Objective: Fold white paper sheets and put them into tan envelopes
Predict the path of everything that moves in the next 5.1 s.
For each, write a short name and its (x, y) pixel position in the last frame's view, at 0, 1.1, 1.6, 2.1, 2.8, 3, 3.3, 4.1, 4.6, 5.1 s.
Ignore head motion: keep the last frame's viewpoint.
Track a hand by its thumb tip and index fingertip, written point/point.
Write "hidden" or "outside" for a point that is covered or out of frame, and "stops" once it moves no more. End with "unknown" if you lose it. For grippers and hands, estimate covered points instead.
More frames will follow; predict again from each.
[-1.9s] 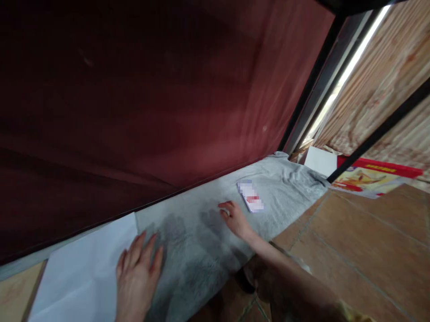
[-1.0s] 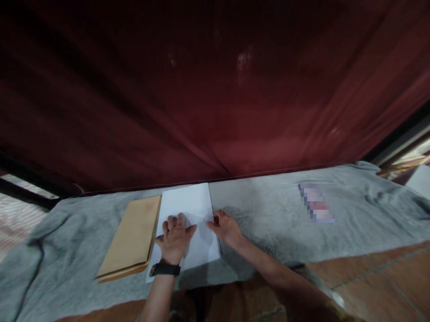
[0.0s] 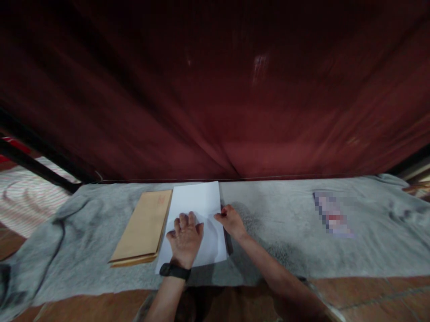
white paper sheet: (194, 222) (221, 210) (253, 212) (266, 201) (282, 230) (280, 233) (278, 230) (265, 206) stops
left hand: (198, 224)/(191, 214) (192, 206)/(181, 198) (231, 213)/(227, 206) (239, 207)/(235, 203) (231, 218)/(243, 213) (232, 231)/(247, 225) (236, 236)/(248, 230) (238, 219)/(235, 229) (234, 221)/(232, 228) (238, 219)/(239, 210)
right hand: (217, 216)/(220, 214) (243, 202)/(240, 203) (268, 204)/(267, 206) (279, 196)/(275, 196) (294, 212)/(289, 213) (292, 222)/(285, 222) (292, 226)/(283, 223) (281, 211)/(283, 219) (280, 214)/(280, 220) (281, 213)/(282, 207)

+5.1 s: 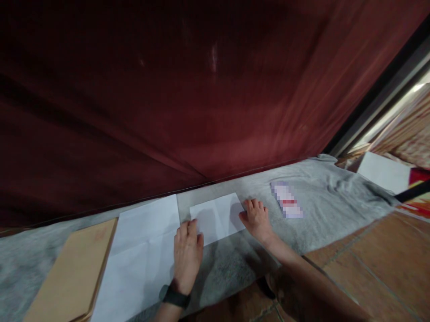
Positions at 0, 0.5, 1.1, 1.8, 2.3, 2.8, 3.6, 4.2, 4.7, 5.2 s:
white paper sheet: (218, 218) (218, 218) (217, 217) (218, 216) (216, 217) (214, 218) (226, 192) (219, 218) stops
left hand: (198, 234)/(199, 223) (218, 234)/(218, 216) (214, 232)/(201, 218) (217, 224)/(213, 210) (207, 224)/(198, 213) (202, 222)/(196, 214) (206, 216)/(208, 212) (205, 228)/(192, 209) (203, 232)/(195, 211) (203, 227)/(202, 215)
right hand: (243, 212)/(244, 206) (212, 219)/(210, 207) (228, 217)/(230, 202) (214, 217)/(212, 205) (218, 216)/(219, 203) (219, 216)/(219, 203) (236, 199)/(224, 193) (250, 205)/(246, 197) (223, 230)/(216, 219) (221, 233)/(214, 222)

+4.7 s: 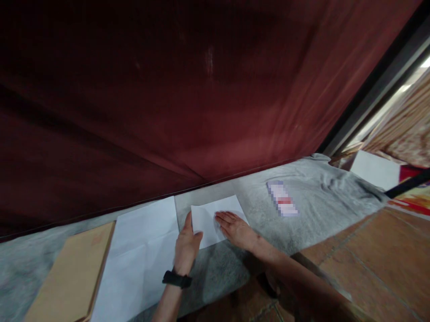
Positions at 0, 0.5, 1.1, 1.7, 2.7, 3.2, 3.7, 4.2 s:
left hand: (201, 233)/(193, 213) (201, 227)/(200, 216) (221, 222)/(221, 212) (218, 222)/(219, 210) (225, 248)/(231, 244) (224, 247)/(230, 246) (224, 240)/(228, 230) (224, 227)/(220, 212)
right hand: (221, 230)/(214, 220) (219, 234)/(212, 223) (225, 249)/(217, 236) (229, 240)/(220, 238) (218, 219)/(212, 209) (219, 227)/(211, 218) (242, 207)/(241, 205) (242, 208)/(241, 209)

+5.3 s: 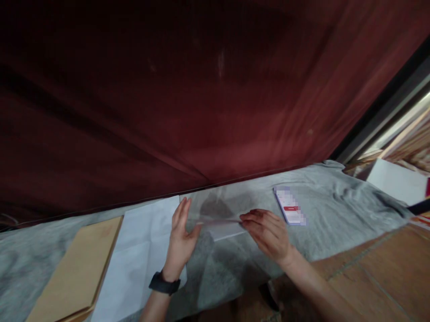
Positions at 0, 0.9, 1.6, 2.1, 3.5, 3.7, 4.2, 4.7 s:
white paper sheet: (222, 226) (221, 230) (219, 227) (218, 225) (216, 217) (217, 209) (221, 216) (220, 217)
left hand: (197, 221)/(191, 200) (195, 244)/(214, 228) (208, 240)/(207, 246) (205, 237)/(204, 235) (199, 227)/(194, 214) (200, 220)/(194, 208) (208, 225)/(210, 216) (232, 245)/(231, 225)
right hand: (248, 225)/(239, 224) (234, 250)/(231, 251) (239, 218)/(237, 211) unknown

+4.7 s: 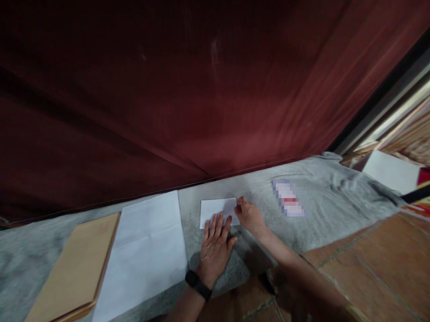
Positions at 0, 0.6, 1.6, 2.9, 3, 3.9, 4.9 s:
white paper sheet: (219, 212) (219, 212) (219, 212) (224, 218) (226, 209) (227, 212) (228, 206)
left hand: (232, 238)/(231, 219) (217, 234)/(211, 216) (223, 241)/(221, 221) (208, 225)/(207, 213) (211, 224)/(210, 212) (225, 223)/(220, 210) (219, 213)/(221, 209)
right hand: (238, 208)/(236, 204) (225, 225)/(222, 211) (231, 241)/(225, 222) (237, 215)/(238, 218) (238, 215)/(242, 216) (240, 221)/(242, 223) (245, 205)/(241, 205)

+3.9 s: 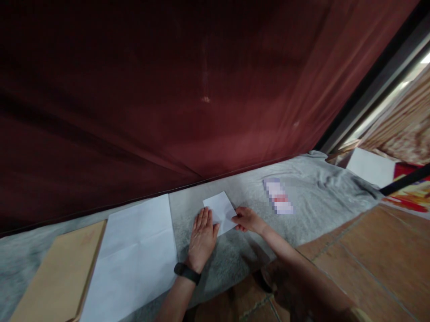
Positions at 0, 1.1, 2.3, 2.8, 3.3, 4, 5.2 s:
left hand: (217, 224)/(212, 211) (210, 215)/(213, 210) (228, 240)/(227, 224) (234, 250)/(230, 229) (227, 252)/(216, 232) (217, 229)/(213, 213) (214, 225)/(207, 210)
right hand: (232, 221)/(234, 224) (236, 205)/(233, 205) (239, 213)/(241, 215) (230, 222)/(226, 215) (237, 222)/(232, 211) (222, 224)/(219, 211) (238, 210)/(235, 199)

